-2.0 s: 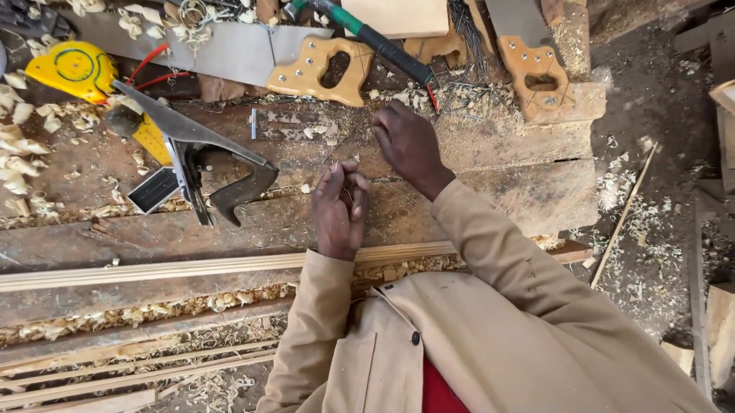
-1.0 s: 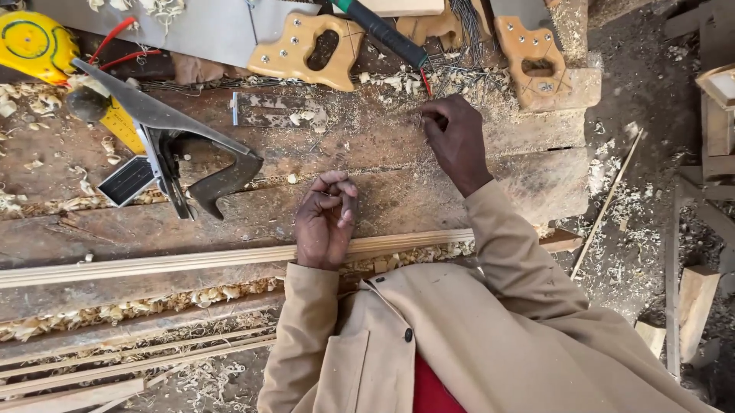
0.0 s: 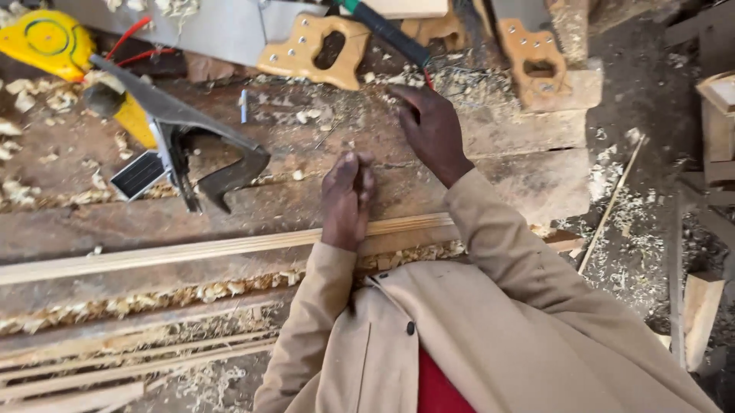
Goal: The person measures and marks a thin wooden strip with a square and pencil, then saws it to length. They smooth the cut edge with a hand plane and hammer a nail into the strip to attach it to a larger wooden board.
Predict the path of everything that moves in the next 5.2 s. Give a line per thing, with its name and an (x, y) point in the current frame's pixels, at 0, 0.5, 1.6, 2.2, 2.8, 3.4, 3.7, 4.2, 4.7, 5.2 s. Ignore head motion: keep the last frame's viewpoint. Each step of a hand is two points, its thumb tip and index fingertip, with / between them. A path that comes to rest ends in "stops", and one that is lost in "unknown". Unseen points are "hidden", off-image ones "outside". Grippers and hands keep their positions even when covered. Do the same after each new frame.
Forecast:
green and black claw hammer: (363, 14) (363, 14) (363, 14) (363, 14) (363, 14) (363, 14) (363, 14) (363, 14) (353, 14) (556, 197)
left hand: (349, 156)/(371, 158) (354, 158)/(371, 163) (347, 159)/(364, 167) (352, 159)/(369, 167) (353, 159)/(368, 167) (355, 160)/(372, 160) (364, 161)/(381, 162) (372, 167)/(377, 164) (378, 175)/(379, 180) (434, 199)/(433, 197)
right hand: (400, 106)/(387, 92) (409, 100)/(400, 92) (396, 89)/(393, 93) (397, 102)/(390, 103) (391, 99)/(388, 100) (403, 142)/(403, 139) (406, 125)/(407, 128) (380, 172)/(379, 169) (363, 56)/(383, 24) (523, 202)/(546, 215)

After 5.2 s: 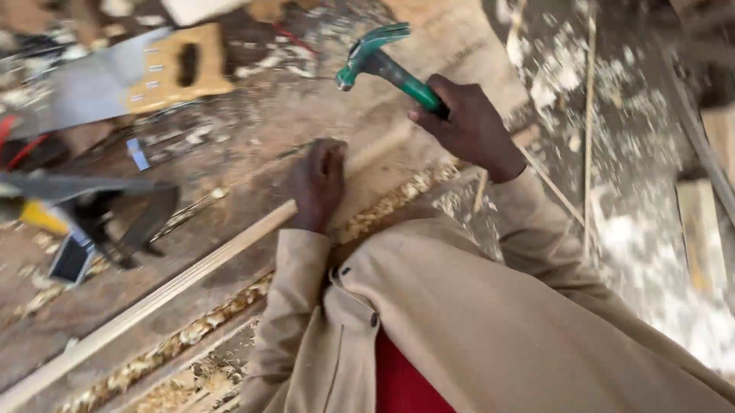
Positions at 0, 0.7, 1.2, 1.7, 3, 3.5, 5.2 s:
green and black claw hammer: (411, 86) (509, 152) (458, 138) (455, 134) (386, 188) (367, 216) (325, 254)
long thin wooden strip: (207, 265) (207, 265) (207, 265) (207, 265) (207, 265) (207, 265) (245, 225)
left hand: (342, 149)/(343, 148) (409, 110)/(412, 113) (397, 119)/(403, 126) (399, 117)/(403, 124) (377, 187)/(391, 190) (377, 212)/(372, 215) (320, 172)/(315, 185)
right hand: (409, 109)/(440, 111) (482, 183)/(489, 141) (453, 167)/(455, 131) (451, 164)/(453, 127) (382, 194)/(397, 199) (371, 208)/(382, 213) (366, 238)/(358, 200)

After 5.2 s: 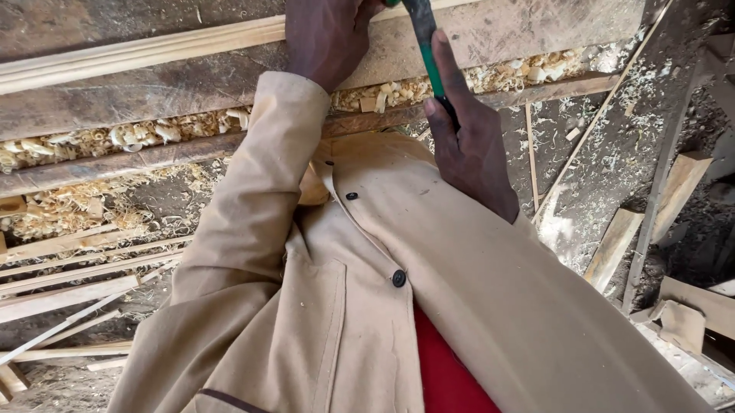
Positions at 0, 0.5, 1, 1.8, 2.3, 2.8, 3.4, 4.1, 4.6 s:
green and black claw hammer: (432, 67) (440, 62) (457, 59) (369, 81) (363, 84) (318, 97) (300, 94) (299, 87) (436, 60)
long thin wooden strip: (230, 38) (235, 37) (247, 34) (247, 34) (247, 34) (296, 23) (290, 24) (277, 25) (246, 39)
left hand: outside/(364, 10) (371, 3)/(375, 7) (438, 41)/(445, 75) (333, 99)/(363, 122) (345, 119)/(343, 121) (206, 36)/(199, 49) (212, 41)/(215, 47) (226, 36)/(227, 40) (362, 27)/(370, 19)
right hand: (434, 100)/(449, 40) (444, 100)/(463, 45) (423, 87)/(433, 88) (349, 104)/(367, 120) (344, 112)/(350, 121) (325, 138)/(322, 67) (311, 131)/(295, 69) (317, 121)/(300, 64) (384, 83)/(395, 70)

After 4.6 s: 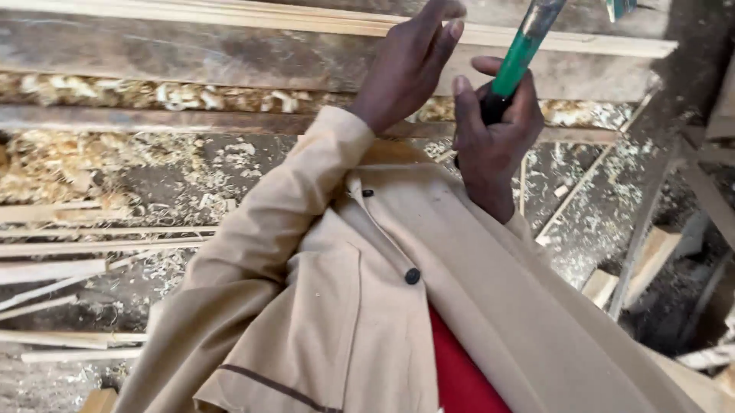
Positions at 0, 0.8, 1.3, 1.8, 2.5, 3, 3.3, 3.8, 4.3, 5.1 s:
green and black claw hammer: (516, 63) (462, 86) (434, 55) (365, 68) (347, 65) (344, 67) (343, 71) (480, 61) (428, 79) (467, 72)
long thin wooden strip: (333, 21) (340, 34) (340, 34) (329, 27) (321, 25) (351, 26) (366, 27) (346, 37) (386, 32) (386, 32)
left hand: (452, 25)/(453, 23) (441, 77)/(462, 95) (381, 68)/(385, 64) (266, 3)/(264, 12) (271, 11)/(269, 25) unknown
right hand: (461, 77)/(475, 66) (433, 98)/(438, 109) (402, 85)/(409, 83) (369, 107)/(371, 42) (350, 98)/(350, 31) (354, 99)/(346, 40) (357, 102)/(352, 49) (436, 85)/(445, 75) (408, 103)/(432, 123) (434, 101)/(437, 103)

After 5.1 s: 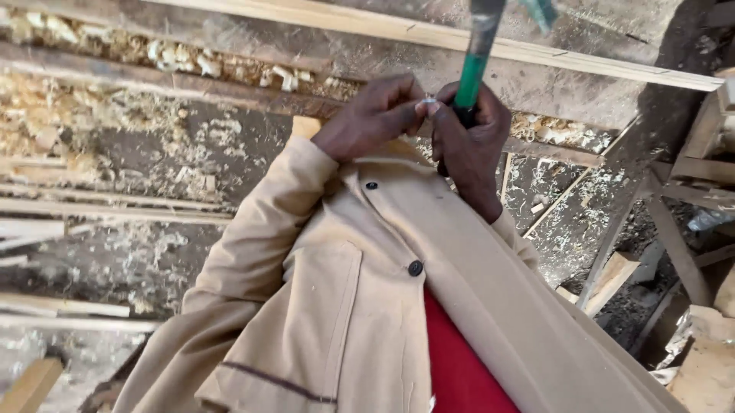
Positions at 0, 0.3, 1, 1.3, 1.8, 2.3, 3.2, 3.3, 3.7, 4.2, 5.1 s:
green and black claw hammer: (470, 80) (474, 85) (315, 42) (231, 42) (196, 44) (202, 44) (175, 36) (166, 40) (126, 49) (84, 16) outside
long thin wooden strip: (385, 26) (385, 26) (385, 26) (241, 4) (238, 5) (193, 1) outside outside outside outside outside
left hand: (426, 106)/(422, 122) (441, 97)/(438, 96) outside outside outside unknown
right hand: (433, 105)/(437, 107) (445, 99)/(451, 108) (304, 86)/(318, 53) (235, 95)/(246, 20) (214, 95)/(200, 19) (221, 93)/(199, 18) (152, 60)/(159, 61) (143, 61)/(141, 63) (102, 70)/(143, 97) (72, 48)/(78, 38) outside

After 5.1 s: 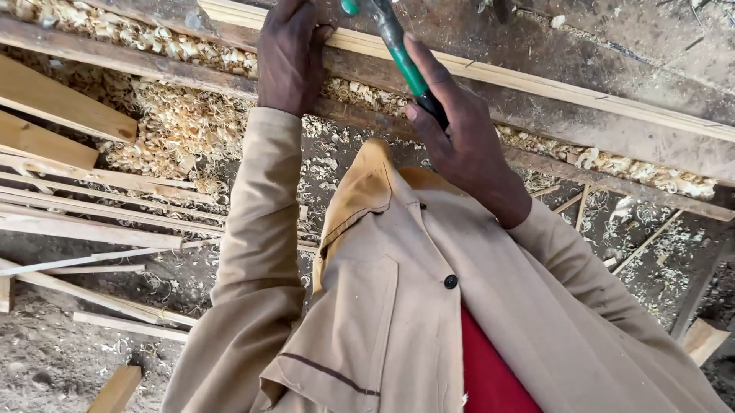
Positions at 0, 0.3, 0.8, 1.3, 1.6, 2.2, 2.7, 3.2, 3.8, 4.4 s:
green and black claw hammer: (407, 67) (380, 68) (381, 77) (411, 85) (436, 79) (470, 72) (428, 70) (324, 55) (318, 50) (317, 51)
long thin wooden strip: (471, 70) (461, 71) (470, 75) (485, 85) (485, 85) (485, 85) (485, 85) (439, 66) (449, 65) (448, 67)
left hand: (330, 18)/(310, 38) (327, 20)/(315, 34) (327, 26)/(324, 31) (389, 94)/(381, 60) (407, 91)/(398, 60) (423, 91)/(436, 90) (248, 14)/(254, 26) (189, 1)/(202, 16) outside/(190, 1) outside/(189, 2)
right hand: (407, 107)/(411, 42) (388, 107)/(387, 46) (392, 114)/(389, 52) (386, 118)/(404, 112) (408, 106)/(421, 111) (436, 94)/(442, 105) (411, 108)/(411, 104) (329, 99)/(330, 31) (319, 85)/(323, 19) (319, 86)/(320, 20)

